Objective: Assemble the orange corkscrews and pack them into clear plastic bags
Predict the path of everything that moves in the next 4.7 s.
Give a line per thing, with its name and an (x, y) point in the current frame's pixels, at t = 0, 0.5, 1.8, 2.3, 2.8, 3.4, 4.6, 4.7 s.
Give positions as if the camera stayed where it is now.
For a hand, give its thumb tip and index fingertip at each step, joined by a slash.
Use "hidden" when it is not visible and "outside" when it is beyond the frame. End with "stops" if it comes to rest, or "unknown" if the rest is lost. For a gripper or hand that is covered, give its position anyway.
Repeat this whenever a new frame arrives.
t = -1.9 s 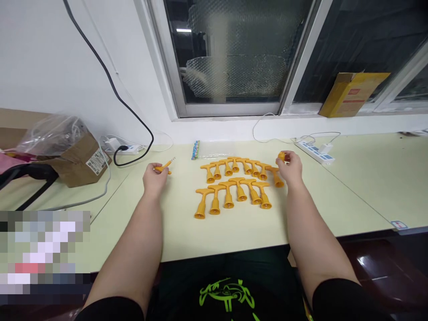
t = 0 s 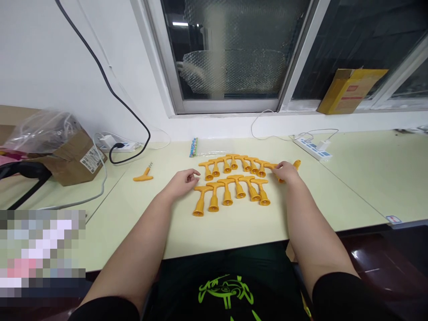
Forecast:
orange corkscrew T-handle: (270, 167) (242, 163) (217, 176) (215, 180) (208, 181) (195, 167) (163, 170) (164, 170)
orange corkscrew sleeve: (279, 177) (255, 173) (236, 180) (232, 181) (231, 179) (239, 172) (284, 168) (287, 167)
left hand: (199, 182)/(200, 177) (211, 178)/(214, 168) (216, 180)/(217, 172) (214, 181)/(214, 176) (205, 169)/(208, 169) (198, 161)/(198, 164) (171, 175)/(167, 172) (170, 173)/(165, 170)
right hand: (272, 173)/(276, 170) (246, 167)/(249, 166) (234, 174)/(232, 176) (232, 176)/(232, 179) (228, 182)/(226, 179) (234, 176)/(230, 169) (273, 160)/(274, 157) (259, 166)/(260, 163)

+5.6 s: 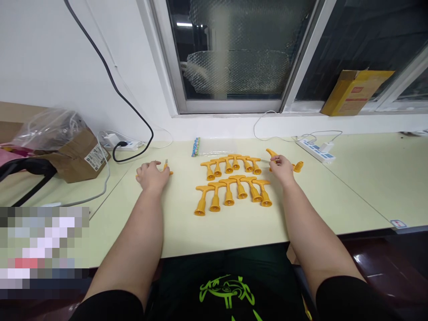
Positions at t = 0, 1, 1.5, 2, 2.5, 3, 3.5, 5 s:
orange corkscrew T-handle: (273, 154) (216, 172) (214, 176) (178, 163) (154, 165) (157, 167) (158, 168) (155, 171)
orange corkscrew sleeve: (279, 162) (238, 177) (237, 178) (258, 162) (276, 171) (278, 170) stops
orange corkscrew T-handle: (253, 160) (253, 160) (253, 160) (253, 160) (253, 160) (253, 160) (255, 160) (216, 180)
orange corkscrew sleeve: (257, 169) (257, 169) (257, 169) (257, 169) (257, 169) (257, 169) (259, 169) (237, 176)
left hand: (168, 167)/(161, 164) (217, 175)/(216, 166) (219, 183)/(214, 179) (174, 155)/(177, 157) (164, 175)/(159, 170) (166, 175)/(161, 172) (166, 177)/(158, 170) (212, 177)/(220, 174)
right hand: (270, 164)/(271, 161) (234, 182)/(231, 178) (234, 180)/(230, 176) (254, 164)/(254, 156) (276, 170)/(278, 167) (259, 168)/(260, 166) (256, 173)/(255, 168) (239, 171)/(239, 172)

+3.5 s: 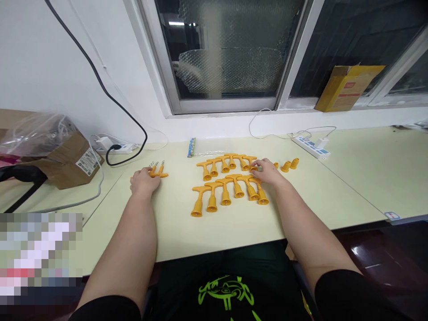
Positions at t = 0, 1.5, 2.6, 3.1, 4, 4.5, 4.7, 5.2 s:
orange corkscrew T-handle: (250, 159) (211, 181) (168, 168) (166, 173) (171, 174) stops
orange corkscrew sleeve: (254, 168) (231, 176) (268, 159) (268, 165) stops
orange corkscrew T-handle: (240, 157) (240, 157) (240, 157) (240, 157) (239, 157) (248, 155) (236, 148) (213, 182)
orange corkscrew sleeve: (244, 165) (244, 165) (244, 165) (244, 165) (244, 167) (257, 161) (249, 159) (234, 176)
left hand: (162, 179)/(153, 172) (208, 178)/(215, 174) (175, 171)/(171, 166) (173, 178)/(168, 171) (173, 180)/(172, 172) (175, 177)/(174, 170) (189, 171)/(190, 161) (211, 182)/(218, 176)
right hand: (253, 171)/(251, 167) (234, 170)/(235, 172) (264, 160)/(266, 156) (265, 167)/(268, 165) (243, 173)/(241, 166) (252, 162)/(254, 161) (251, 158)/(254, 157) (237, 169)/(238, 171)

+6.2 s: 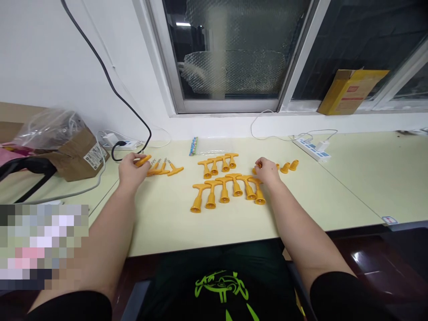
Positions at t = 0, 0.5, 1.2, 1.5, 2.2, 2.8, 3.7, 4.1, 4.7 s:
orange corkscrew T-handle: (142, 160) (133, 173) (136, 174) (137, 171) (132, 174) stops
orange corkscrew T-handle: (231, 156) (231, 156) (231, 156) (236, 155) (210, 175) (203, 176) (181, 157) (161, 163) (158, 164)
orange corkscrew sleeve: (232, 163) (232, 163) (232, 165) (243, 158) (230, 172) (226, 172) (246, 163) (254, 166) (253, 167)
left hand: (150, 165)/(144, 159) (136, 182)/(137, 178) (137, 182)/(138, 175) (146, 172)/(146, 168) (211, 180)/(215, 175) (203, 173)/(206, 170) (186, 160)/(184, 157) (164, 167)/(165, 162) (163, 167)/(161, 164)
right hand: (257, 167)/(255, 166) (248, 167)/(248, 163) (230, 171)/(229, 165) (238, 160)/(238, 158) (234, 171)/(234, 170) (231, 175)/(230, 179) (244, 167)/(242, 158) (255, 164)/(256, 162) (253, 164)/(254, 163)

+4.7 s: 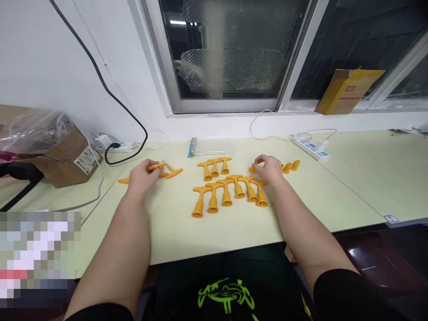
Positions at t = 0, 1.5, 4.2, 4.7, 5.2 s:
orange corkscrew T-handle: (156, 167) (167, 171) stops
orange corkscrew sleeve: (254, 168) (267, 167) stops
orange corkscrew T-handle: (224, 160) (225, 159) hidden (126, 176) (127, 178)
orange corkscrew sleeve: (225, 169) (227, 170) (260, 158) (254, 164) (255, 165)
left hand: (161, 170)/(159, 166) (207, 182)/(212, 177) unknown
right hand: (255, 164)/(255, 163) (229, 177)/(221, 171) (257, 161)/(255, 156) (254, 166)/(253, 162) (255, 168)/(254, 164)

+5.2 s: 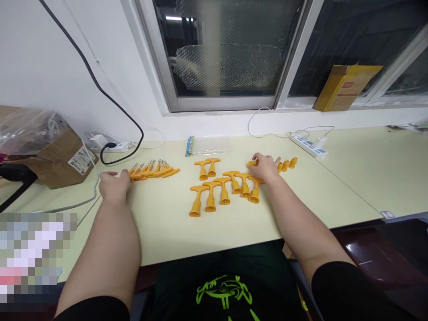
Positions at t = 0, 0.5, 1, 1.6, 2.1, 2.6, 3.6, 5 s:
orange corkscrew T-handle: (213, 161) (213, 161) (213, 162) (217, 157) (235, 149) (219, 168) (209, 173) (149, 167)
orange corkscrew sleeve: (211, 171) (211, 171) (207, 172) (206, 168) (231, 169) (241, 176) (233, 174) (254, 161)
right hand: (253, 166)/(251, 162) (255, 164)/(255, 157) (242, 165)/(241, 161) (235, 165)/(233, 164) (228, 168)/(227, 165) (235, 171)/(231, 172) (229, 177)/(224, 171) (250, 162)/(250, 160)

